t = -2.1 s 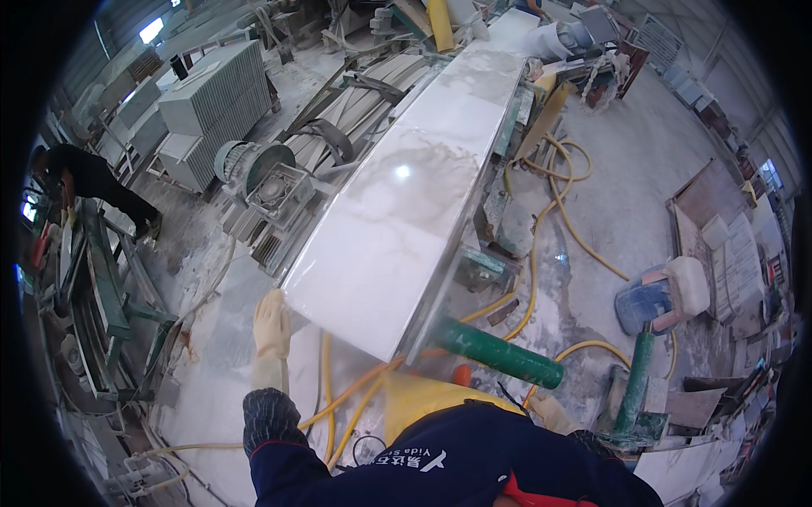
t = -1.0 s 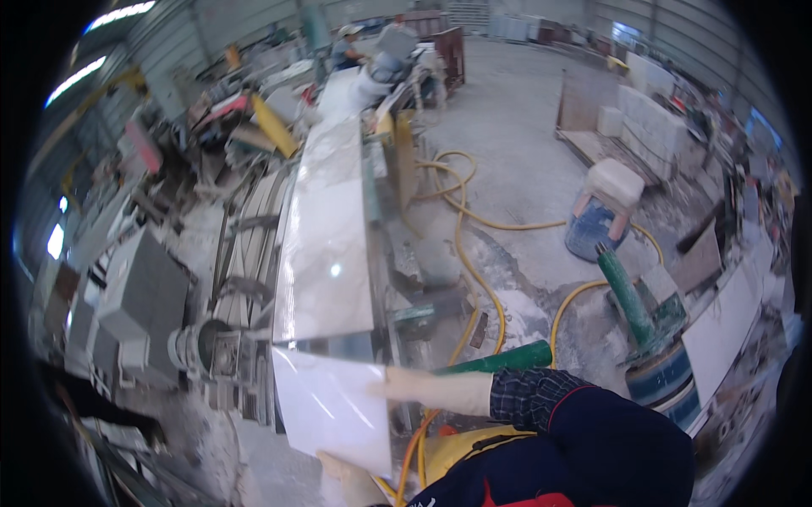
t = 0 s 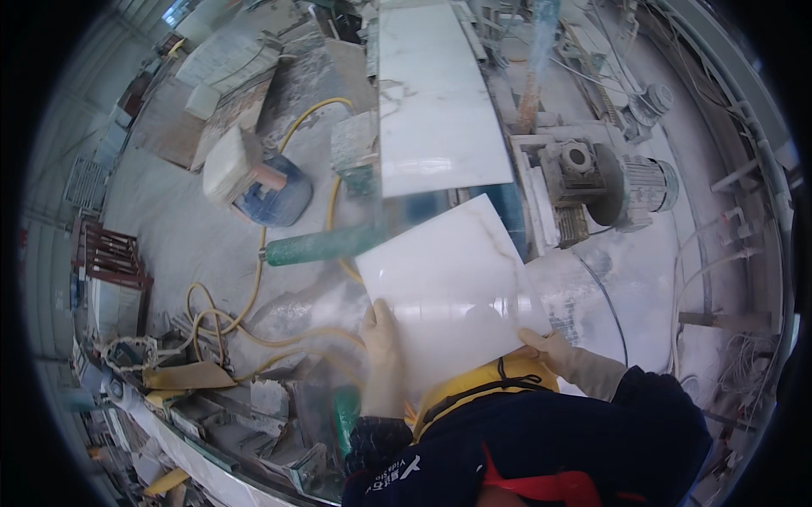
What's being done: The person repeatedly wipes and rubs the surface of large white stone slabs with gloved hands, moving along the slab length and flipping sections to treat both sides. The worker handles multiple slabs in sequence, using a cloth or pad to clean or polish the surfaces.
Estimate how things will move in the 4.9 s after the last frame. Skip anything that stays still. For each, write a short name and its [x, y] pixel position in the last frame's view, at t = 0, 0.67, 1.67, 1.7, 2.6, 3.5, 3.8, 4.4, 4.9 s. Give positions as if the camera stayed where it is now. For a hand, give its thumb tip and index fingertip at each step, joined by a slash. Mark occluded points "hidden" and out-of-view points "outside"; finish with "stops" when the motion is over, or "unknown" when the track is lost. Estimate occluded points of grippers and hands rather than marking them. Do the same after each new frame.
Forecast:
white marble tile with faint veins: [447, 292] [435, 248] [318, 263] [305, 259] [310, 226] [341, 315] [353, 324] [406, 307] [380, 364]
left hand: [378, 304]/[386, 305] [393, 243]/[398, 249] [415, 267]/[431, 272] [415, 265]/[432, 270] [412, 262]/[423, 264] [412, 274]/[416, 268] [409, 275]/[411, 268] [404, 273]/[409, 267] [360, 362]/[357, 356]
right hand: [519, 332]/[511, 330] [516, 311]/[503, 315] [501, 213]/[503, 186] [489, 205]/[490, 177] [448, 171]/[449, 141] [465, 192]/[464, 162] [463, 191]/[462, 161] [453, 288]/[429, 252] [463, 253]/[437, 227]

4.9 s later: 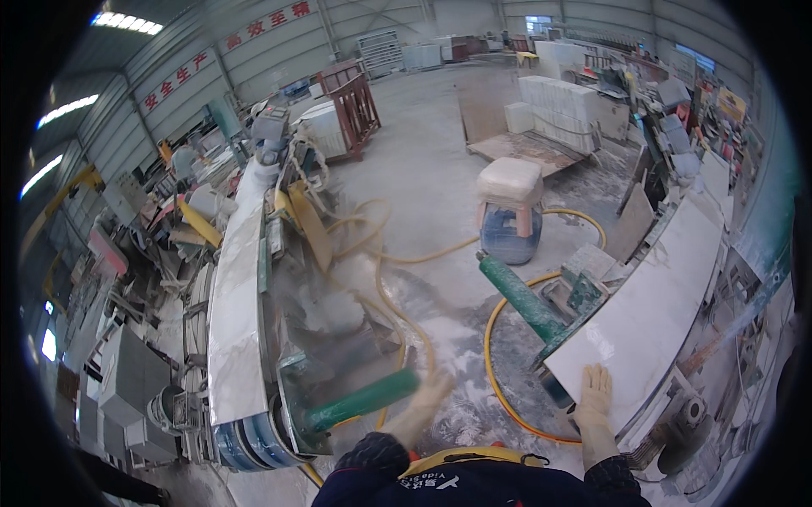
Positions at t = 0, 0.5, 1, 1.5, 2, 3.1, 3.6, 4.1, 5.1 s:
white marble tile with faint veins: [609, 361] [592, 358] [573, 341] stops
left hand: [447, 377]/[445, 372] [259, 408]/[247, 402] [266, 406]/[256, 399] [279, 395]/[268, 382] [272, 359]/[262, 350] [243, 435]/[232, 429] [233, 409]/[222, 404] [235, 448]/[222, 441] [246, 443]/[235, 446]
right hand: [578, 400]/[588, 369] [588, 389]/[608, 362] [524, 384]/[533, 374] [489, 387]/[499, 386] [518, 416]/[526, 416] [477, 389]/[482, 396] [497, 411]/[504, 416] [502, 381]/[508, 383] [407, 359]/[405, 360]

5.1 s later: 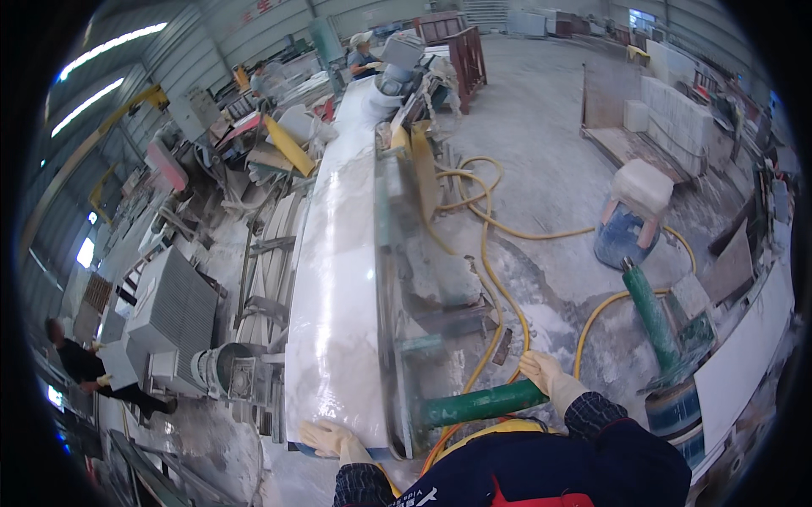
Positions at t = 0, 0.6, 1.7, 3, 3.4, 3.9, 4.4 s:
grey mottled marble tile: [337, 399] [337, 399] [337, 399] [326, 410] [324, 430] [399, 412] [676, 400]
left hand: [320, 423]/[303, 423] [317, 417]/[301, 413] [323, 425]/[310, 417] [338, 436]/[323, 427] [337, 438]/[330, 434] [378, 397]/[366, 383] [597, 364]/[589, 370]
right hand: [531, 355]/[526, 353] [524, 356]/[515, 354] [524, 355]/[515, 354] [373, 383]/[370, 382] [371, 418]/[377, 416] [430, 442]/[434, 441] [642, 459]/[628, 454]

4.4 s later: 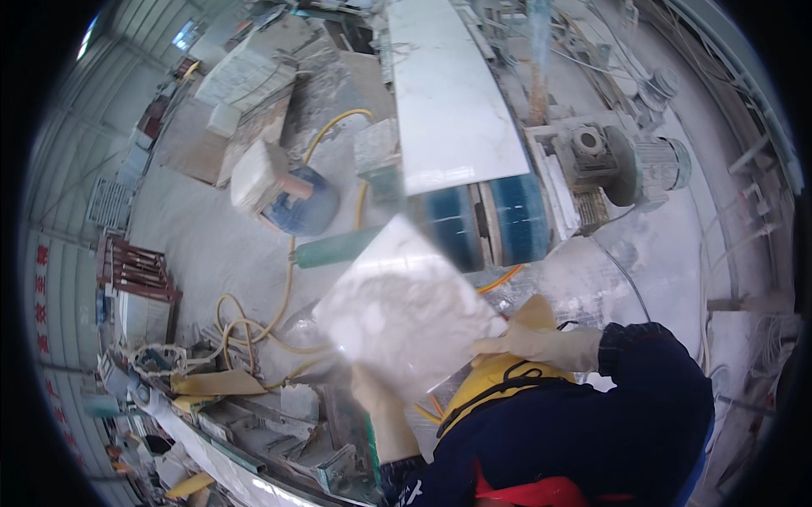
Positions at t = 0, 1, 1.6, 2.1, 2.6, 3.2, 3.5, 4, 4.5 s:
grey mottled marble tile: [406, 308] [474, 242] [475, 237] [474, 237] [476, 222] [476, 214] [474, 213] [463, 232] [472, 216]
left hand: [357, 361]/[369, 357] [418, 261]/[426, 270] [419, 251]/[429, 258] [418, 266]/[429, 275] [428, 262]/[443, 269] [445, 297]/[462, 293] [452, 287]/[468, 284] [398, 345]/[396, 336] outside
right hand: [473, 350]/[467, 351] [534, 298]/[513, 315] [535, 288]/[516, 304] [532, 291]/[519, 304] [537, 284]/[520, 297] [533, 273]/[523, 282] [524, 282]/[512, 289] [501, 244]/[488, 253] [495, 195]/[480, 205]

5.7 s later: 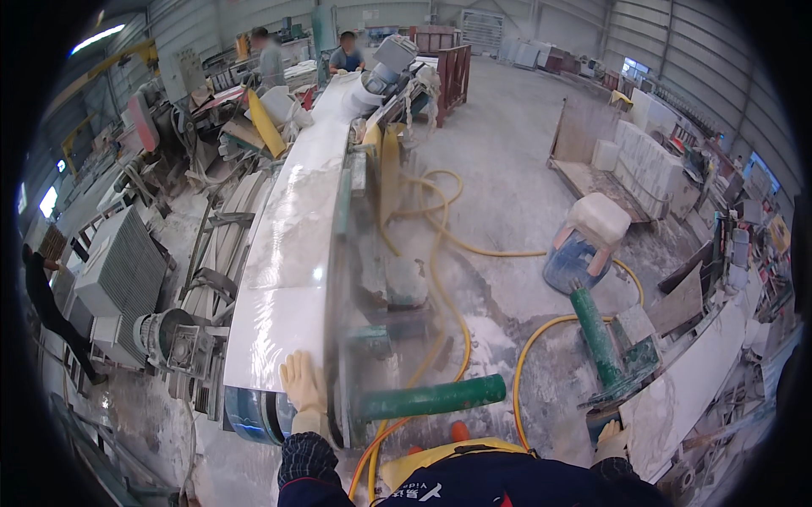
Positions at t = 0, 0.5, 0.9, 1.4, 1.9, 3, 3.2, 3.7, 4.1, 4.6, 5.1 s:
left hand: [319, 369]/[305, 355] [315, 373]/[304, 359] [311, 376]/[300, 359] [310, 360]/[295, 341] [318, 360]/[302, 341] [318, 367]/[302, 349] [315, 370]/[301, 352] [311, 373]/[301, 355] [310, 376]/[302, 358] [308, 379]/[301, 365] [300, 361]/[291, 340]
right hand: [620, 438]/[612, 423] [548, 391]/[538, 390] [529, 402]/[525, 402] [519, 415]/[517, 415] [511, 413]/[507, 415] [491, 418]/[489, 421] [490, 420]/[488, 420] [490, 421]/[488, 422] [490, 422]/[488, 422] [479, 420]/[478, 422] [479, 422]/[478, 422]

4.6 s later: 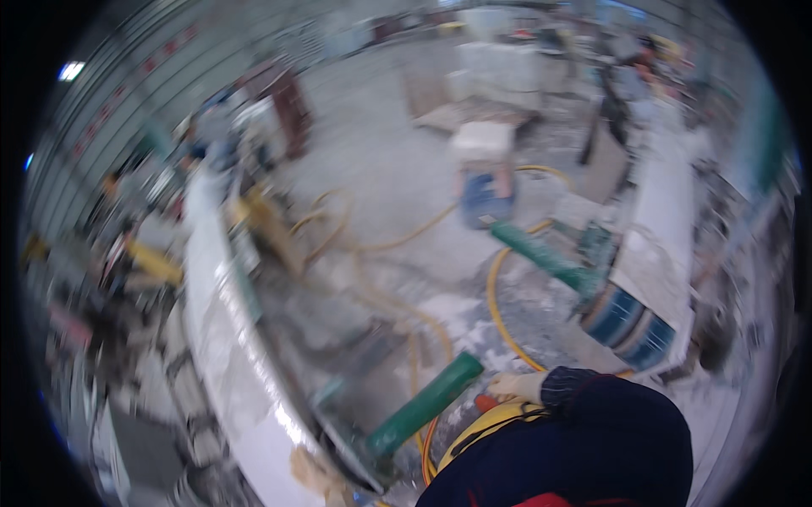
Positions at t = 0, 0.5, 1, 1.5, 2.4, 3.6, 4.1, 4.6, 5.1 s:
plain white marble tile: [277, 456] [277, 456] [277, 456] [277, 456] [295, 479] [291, 492] [306, 506] [504, 374] [656, 326]
left hand: [317, 455]/[303, 447] [304, 443]/[284, 431] [302, 426]/[287, 416] outside/[322, 501] [276, 494]/[260, 491] [341, 505]/[344, 502] [346, 498]/[333, 502] [398, 400]/[399, 397] [581, 305]/[569, 314]
right hand: [486, 390]/[488, 392] [487, 392]/[487, 391] [507, 395]/[508, 393] [487, 400]/[489, 399] [521, 394]/[521, 392] [323, 429]/[329, 421] [326, 484]/[341, 476] [523, 415]/[512, 411] [630, 398]/[618, 395]

